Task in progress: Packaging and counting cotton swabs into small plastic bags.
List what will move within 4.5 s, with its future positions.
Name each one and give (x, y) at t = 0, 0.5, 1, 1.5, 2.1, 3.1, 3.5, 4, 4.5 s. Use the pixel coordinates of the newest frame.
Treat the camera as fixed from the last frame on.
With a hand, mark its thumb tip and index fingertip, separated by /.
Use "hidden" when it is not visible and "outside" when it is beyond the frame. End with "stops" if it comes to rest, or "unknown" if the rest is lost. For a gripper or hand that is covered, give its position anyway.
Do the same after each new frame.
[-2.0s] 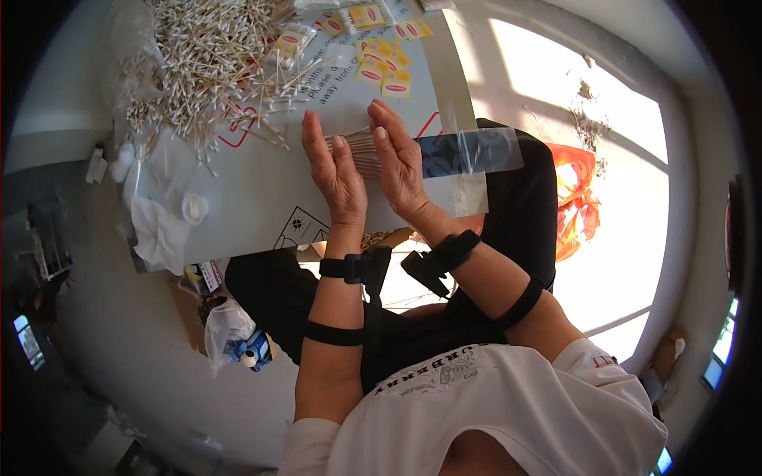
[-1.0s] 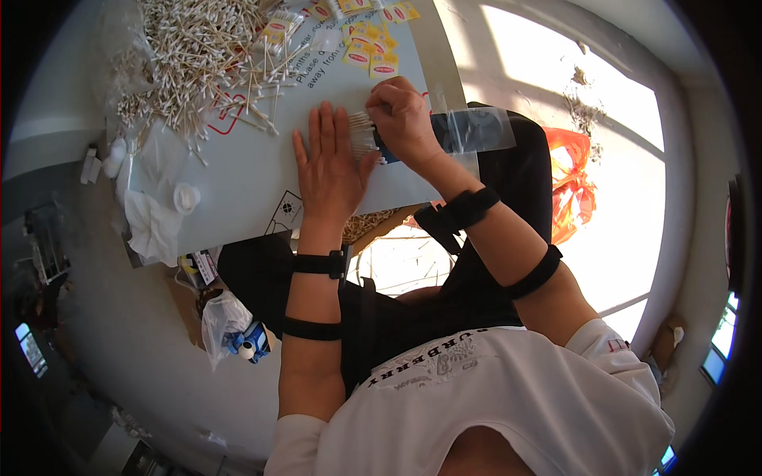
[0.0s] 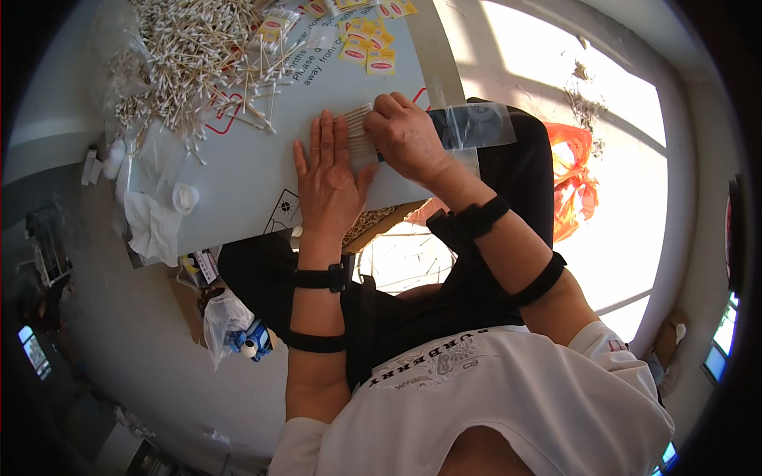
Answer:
bunch of cotton swabs: (356, 133) (355, 135) (358, 133) (360, 131) (364, 136) (397, 143) (416, 136) (437, 129) (452, 123)
left hand: (370, 165)/(340, 119) (372, 163)/(340, 118) (371, 159)/(340, 112) (341, 118)/(320, 92) (384, 166)/(350, 119) (402, 185)/(376, 133) (425, 178)/(396, 126) (445, 172)/(419, 119) (468, 172)/(442, 117)
right hand: (373, 132)/(377, 128) (369, 128)/(371, 122) (382, 117)/(365, 96) (375, 106)/(366, 84) (381, 154)/(363, 119) (408, 165)/(399, 145) (444, 125)/(455, 125) (451, 124)/(460, 128) (450, 123)/(460, 129)

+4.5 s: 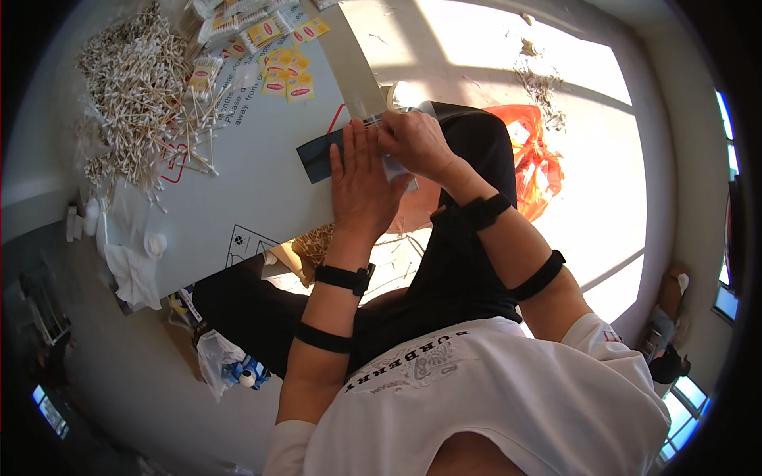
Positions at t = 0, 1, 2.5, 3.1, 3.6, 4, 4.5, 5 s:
small clear plastic bag: (412, 114) (400, 128) (393, 129) stops
right hand: (379, 131)/(392, 133) (403, 118)/(395, 124) (281, 151)/(276, 134) (281, 176)/(281, 173) (271, 139)/(268, 129) (267, 149)/(269, 142) (258, 144)/(261, 137) (258, 144)/(259, 135)

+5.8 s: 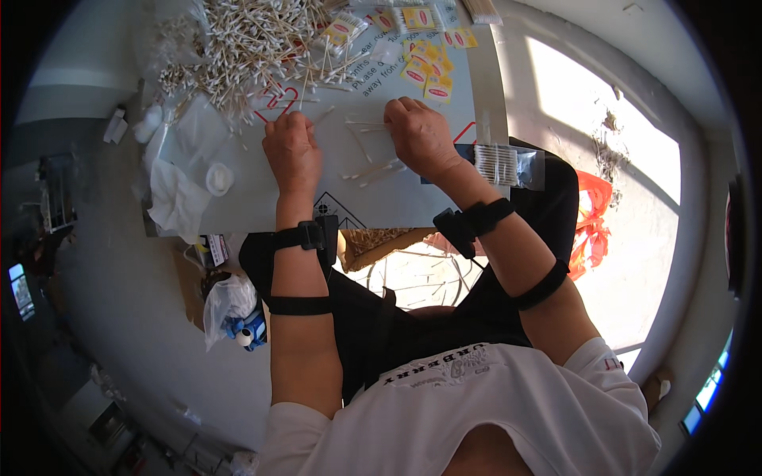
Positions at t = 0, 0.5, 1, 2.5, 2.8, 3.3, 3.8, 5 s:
bunch of cotton swabs: (374, 171) (374, 171) (376, 175) (376, 175) (376, 175) (376, 175) (382, 164) (399, 157)
left hand: (307, 131)/(306, 126) (326, 134)/(326, 122) (357, 164)/(358, 160) (312, 112)/(313, 96) (310, 107)/(310, 97) (337, 103)/(339, 89) (351, 146)/(347, 121) (412, 189)/(388, 136)
right hand: (392, 121)/(394, 119) (394, 134)/(394, 125) (397, 184)/(403, 176) (346, 86)/(352, 79) (368, 99)/(372, 97) (381, 118)/(386, 114) (394, 141)/(386, 131) (418, 168)/(421, 167)

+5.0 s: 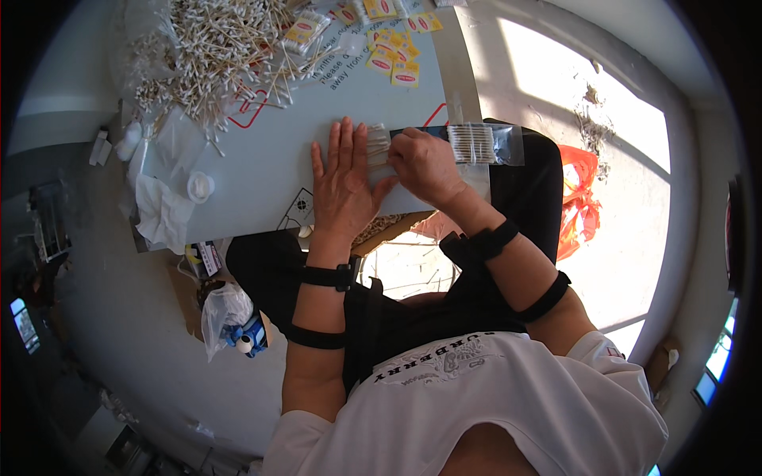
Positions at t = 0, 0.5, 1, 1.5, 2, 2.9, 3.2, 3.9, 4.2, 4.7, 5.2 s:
right hand: (393, 156)/(397, 154) (393, 154)/(393, 147) (393, 156)/(390, 146) (392, 155)/(391, 150) (341, 90)/(341, 84) (347, 73)/(350, 70) (367, 104)/(370, 98) (354, 86)/(350, 83) (352, 75)/(352, 69) (356, 106)/(359, 98) (360, 91)/(358, 89)

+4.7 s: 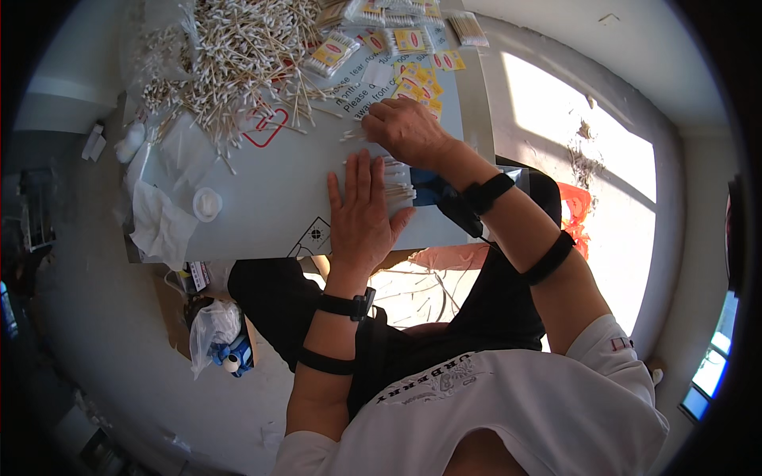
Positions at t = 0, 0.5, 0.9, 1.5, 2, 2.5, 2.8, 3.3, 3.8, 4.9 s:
bunch of cotton swabs: (391, 181) (392, 178) (401, 174) (428, 177) (422, 180) (424, 181) (422, 178) (439, 183) (425, 189) (431, 179)
left hand: (410, 209)/(377, 159) (410, 209)/(374, 159) (392, 181)/(363, 140) (381, 166)/(360, 134) (402, 210)/(390, 156) (407, 210)/(396, 157) unknown
right hand: (373, 137)/(378, 130) (380, 123)/(377, 120) (415, 140)/(404, 122) (434, 148)/(421, 128) (422, 191)/(420, 180) (422, 191)/(426, 189) (423, 188)/(427, 180) (427, 164)/(425, 140) (411, 205)/(405, 167) (395, 228)/(409, 165)

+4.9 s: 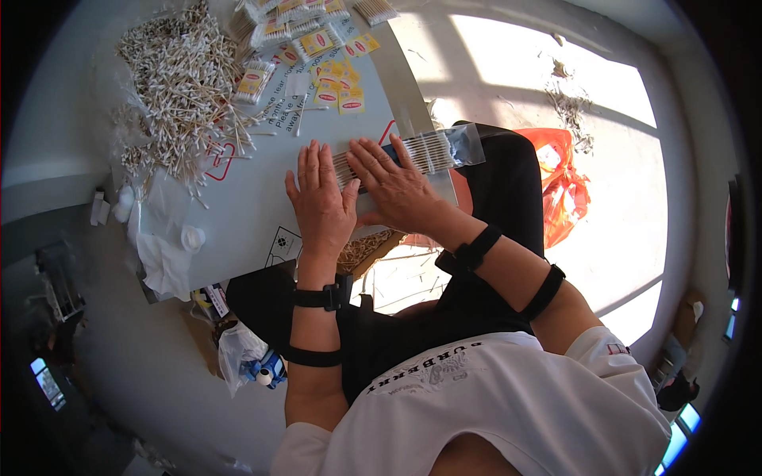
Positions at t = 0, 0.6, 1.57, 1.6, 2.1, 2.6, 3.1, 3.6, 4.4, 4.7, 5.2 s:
bunch of cotton swabs: (345, 168) (365, 156) (365, 156) (365, 156) (365, 156) (365, 156) (371, 158) (373, 158) (372, 157) (362, 156) (367, 168)
small clear plastic bag: (451, 148) (451, 148) (431, 150) (432, 150) (432, 149) (431, 149) (432, 152) (439, 150) (435, 150) (437, 149) (454, 147)
yellow paper label: (350, 101) (344, 104) (396, 162) (396, 162) (403, 160) (416, 155) (414, 156) (414, 156) (415, 156) (416, 155) (431, 148)
left hand: (357, 178)/(327, 145) (348, 114)/(332, 112) (382, 162)/(375, 174) (382, 163)/(374, 174) (387, 163)/(379, 172) (404, 156)/(393, 162) (422, 209)/(382, 166) (429, 203)/(384, 162) (432, 183)/(379, 144) (401, 178)/(358, 140) (373, 196)/(336, 154)
right hand: (356, 219)/(352, 156) (373, 114)/(373, 97) (439, 133)/(443, 132) (438, 133)/(441, 133) (433, 139)/(433, 141) (431, 140)/(430, 141) (442, 155)/(445, 164) (442, 152)/(447, 171) (443, 132)/(428, 147) (453, 132)/(438, 147) (388, 176)/(382, 151)

